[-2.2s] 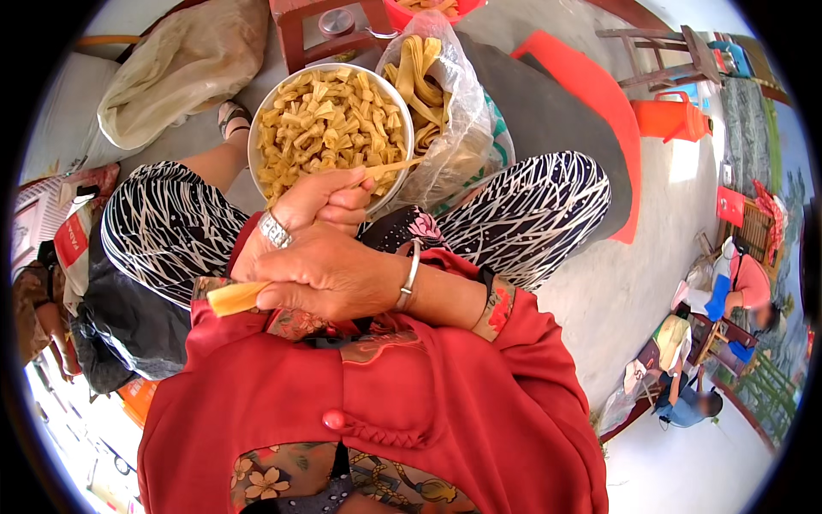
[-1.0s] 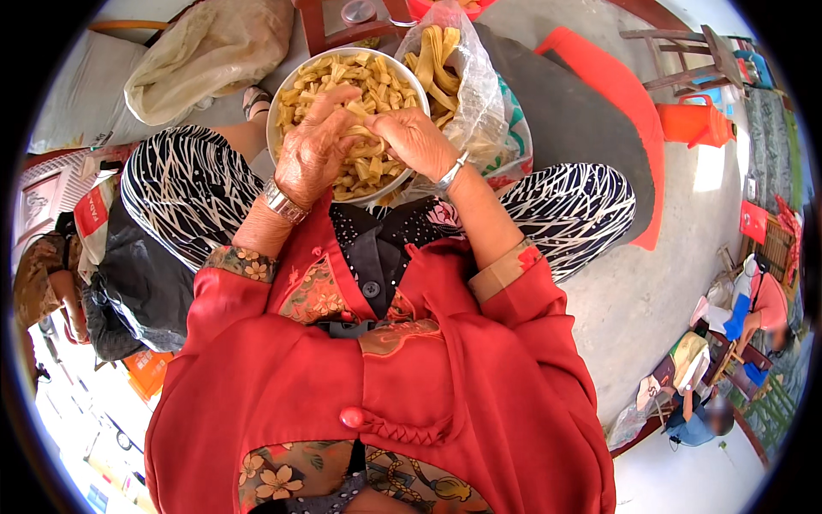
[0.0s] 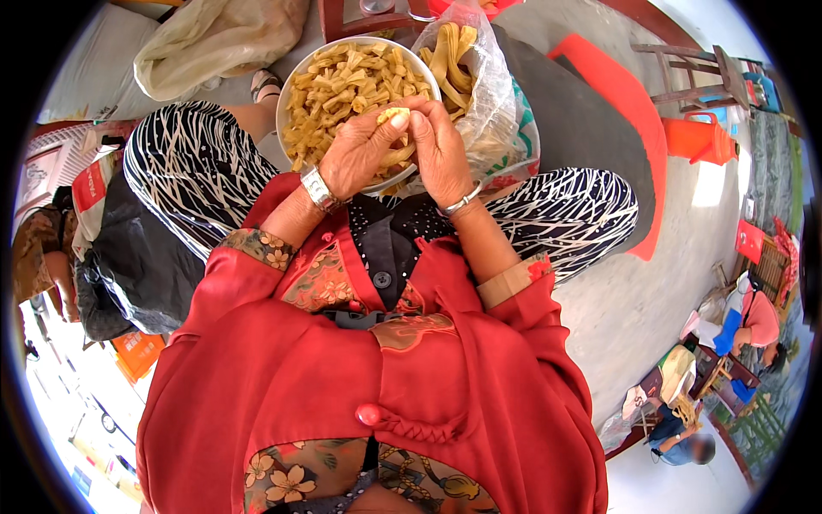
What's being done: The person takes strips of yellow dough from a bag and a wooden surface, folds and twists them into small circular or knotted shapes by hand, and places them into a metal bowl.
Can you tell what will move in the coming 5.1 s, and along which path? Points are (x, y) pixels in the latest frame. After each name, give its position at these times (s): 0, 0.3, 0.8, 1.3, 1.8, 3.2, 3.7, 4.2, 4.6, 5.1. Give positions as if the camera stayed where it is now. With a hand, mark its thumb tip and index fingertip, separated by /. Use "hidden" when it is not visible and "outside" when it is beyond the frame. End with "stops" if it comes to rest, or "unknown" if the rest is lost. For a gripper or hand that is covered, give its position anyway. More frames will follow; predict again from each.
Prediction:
long yellow dough strip: (394, 117) (396, 142) (400, 131) (375, 137) (390, 94) (191, 132) (224, 132) (270, 125) (376, 92) (347, 47)
left hand: (407, 119)/(416, 108) (390, 105)/(429, 120) (361, 86)/(407, 110) (342, 108)/(342, 108) (337, 55)/(342, 57) unknown
right hand: (414, 111)/(408, 111) (441, 116)/(431, 107) (430, 154)/(439, 160) (416, 162)/(429, 169) (445, 138)/(450, 138) (401, 167)/(411, 161) (453, 154)/(463, 160) outside (478, 111)/(469, 76) (385, 51)/(381, 82)

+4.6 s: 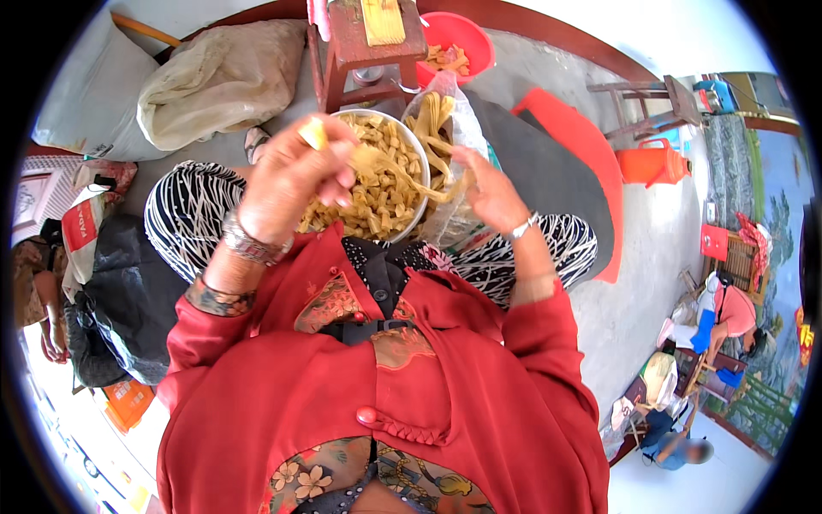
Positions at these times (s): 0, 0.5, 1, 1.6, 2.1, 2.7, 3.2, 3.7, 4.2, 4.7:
long yellow dough strip: (392, 171) (379, 137) outside (413, 64) (357, 129) (435, 93) (412, 111) (409, 74) (402, 86) (412, 80)
left hand: (343, 144)/(351, 143) (354, 105)/(357, 109) outside (392, 140)/(376, 137) (404, 115)/(414, 135) (406, 110)/(413, 98) (404, 94)/(413, 81) (404, 56)/(415, 47) (388, 84)/(405, 63) (397, 79)/(422, 56)
right hand: (466, 181)/(459, 151) (408, 143)/(401, 167) outside (430, 67)/(428, 77) (377, 136)/(380, 133) (444, 77)/(423, 82) (413, 119)/(401, 102) (426, 65)/(417, 76) (421, 78)/(417, 86) (432, 67)/(412, 83)

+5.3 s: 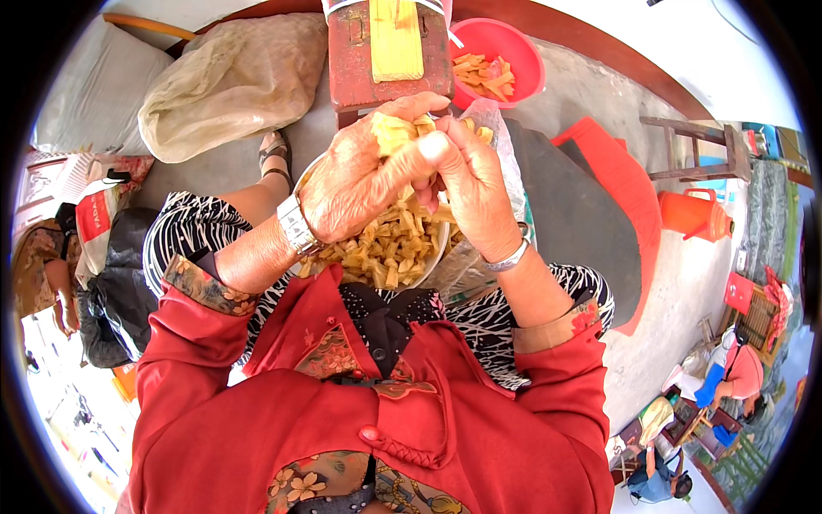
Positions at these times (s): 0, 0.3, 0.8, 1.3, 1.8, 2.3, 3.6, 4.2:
long yellow dough strip: (401, 132) (411, 151) (392, 130) (381, 126) outside (468, 59) (412, 153) (410, 160)
left hand: (434, 142)/(444, 113) (389, 92)/(445, 124) (364, 72)/(412, 104) (352, 91)/(357, 91) outside (427, 201)/(405, 191) (420, 155)/(405, 152) (405, 136)/(449, 110)
right hand: (441, 133)/(420, 147) (459, 135)/(439, 125) (431, 159)/(437, 170) (410, 150)/(414, 175) (451, 6)/(473, 26) (468, 66)/(472, 84) (431, 126)/(427, 150) (433, 135)/(414, 132)

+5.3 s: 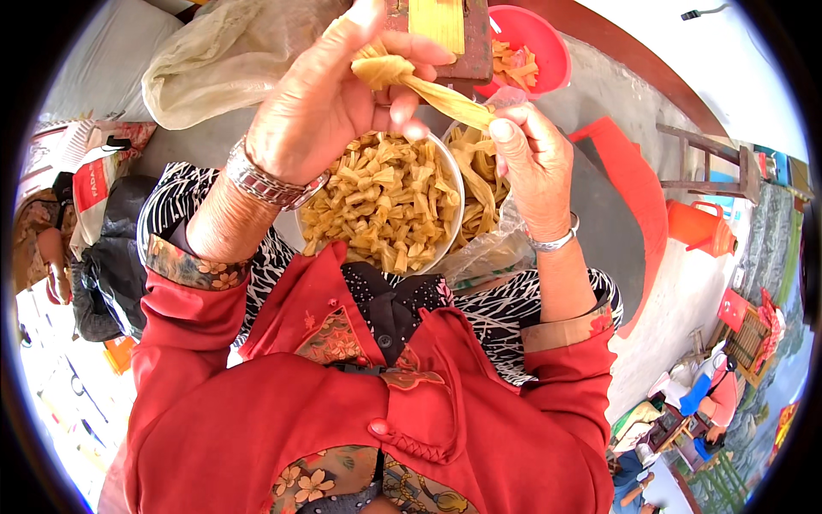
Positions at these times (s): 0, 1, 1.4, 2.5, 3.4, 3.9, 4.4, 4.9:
long yellow dough strip: (430, 93) outside (496, 25) (463, 142) (416, 109) (429, 126) (423, 90) (415, 104)
left hand: (366, 6)/(436, 63) outside (440, 169)/(408, 166) (447, 118)/(462, 135) (441, 53)/(459, 49) (453, 101)/(475, 83) (364, 17)/(433, 49) (412, 73)/(411, 88)
right hand: (490, 122)/(491, 133) outside/(517, 12) (513, 47)/(515, 69) (502, 106)/(476, 98) (460, 89)/(444, 106) (469, 97)/(442, 109) (473, 113)/(473, 112) (430, 117)/(429, 123)

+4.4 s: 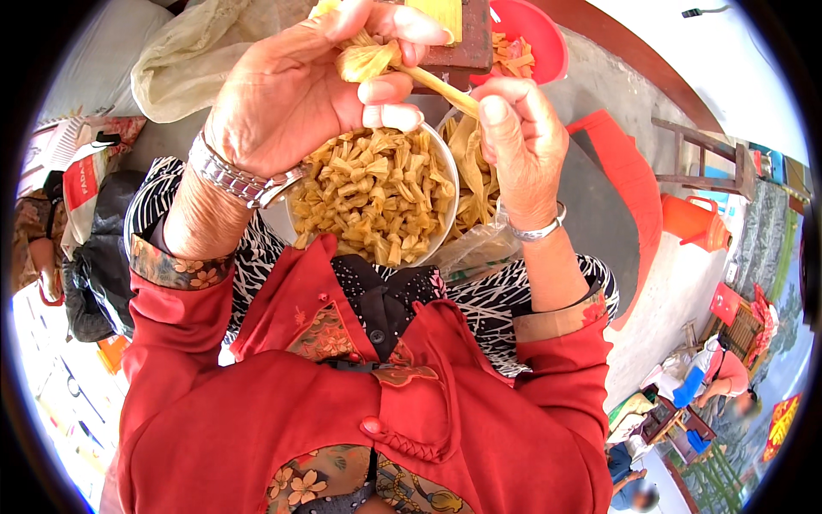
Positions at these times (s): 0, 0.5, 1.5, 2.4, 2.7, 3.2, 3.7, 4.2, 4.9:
long yellow dough strip: (424, 77) (414, 92) (497, 14) (452, 135) (443, 127) (434, 115) (430, 116) (426, 75) (422, 81)
left hand: outside/(436, 34) (412, 59)/(410, 75) (423, 113)/(402, 104) (450, 129)/(452, 142) (457, 100)/(445, 84) (439, 91)/(474, 61) (455, 95)/(472, 75) outside/(415, 21) (405, 41)/(422, 64)
right hand: (475, 101)/(474, 101) (429, 106)/(427, 111) (508, 38)/(511, 53) (485, 89)/(465, 99) (448, 94)/(437, 110) (468, 93)/(435, 69) (472, 82)/(447, 70) (469, 107)/(478, 115) (433, 104)/(432, 112)

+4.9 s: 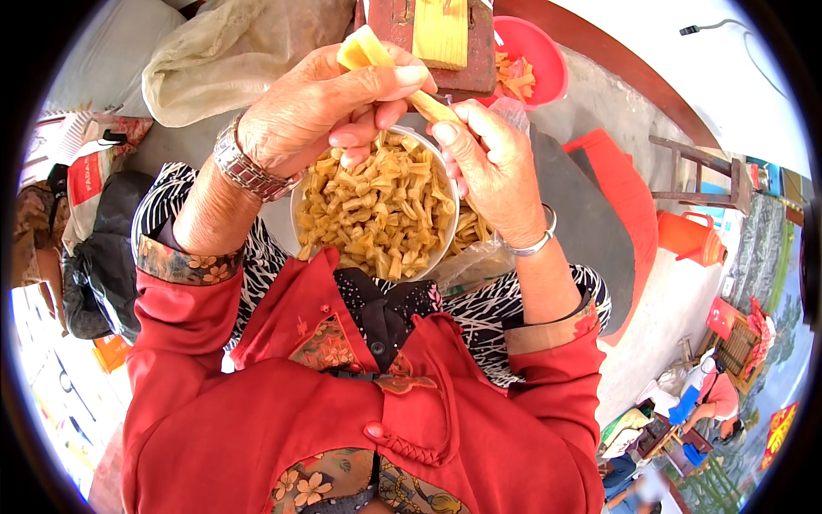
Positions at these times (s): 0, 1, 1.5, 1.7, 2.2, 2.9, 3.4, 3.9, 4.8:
long yellow dough strip: (428, 105) (483, 24) (466, 63) (431, 82) (404, 186) (434, 129) (426, 138) (442, 129) (422, 99)
yellow dough knot: hidden outside (375, 139) hidden hidden hidden hidden hidden hidden
left hand: (415, 68)/(429, 89) outside (365, 158)/(364, 134) (375, 139)/(367, 130) (436, 138)/(444, 166) (418, 128)/(429, 112) (430, 125)/(436, 103) (433, 131)/(459, 91) (387, 41)/(436, 72)
right hand: (437, 127)/(436, 134) (507, 38)/(516, 57) (483, 87)/(497, 101) (449, 107)/(465, 116) (335, 254)/(343, 236) (450, 116)/(429, 142) (453, 116)/(442, 126) (477, 112)/(446, 128) (448, 133)/(460, 128)

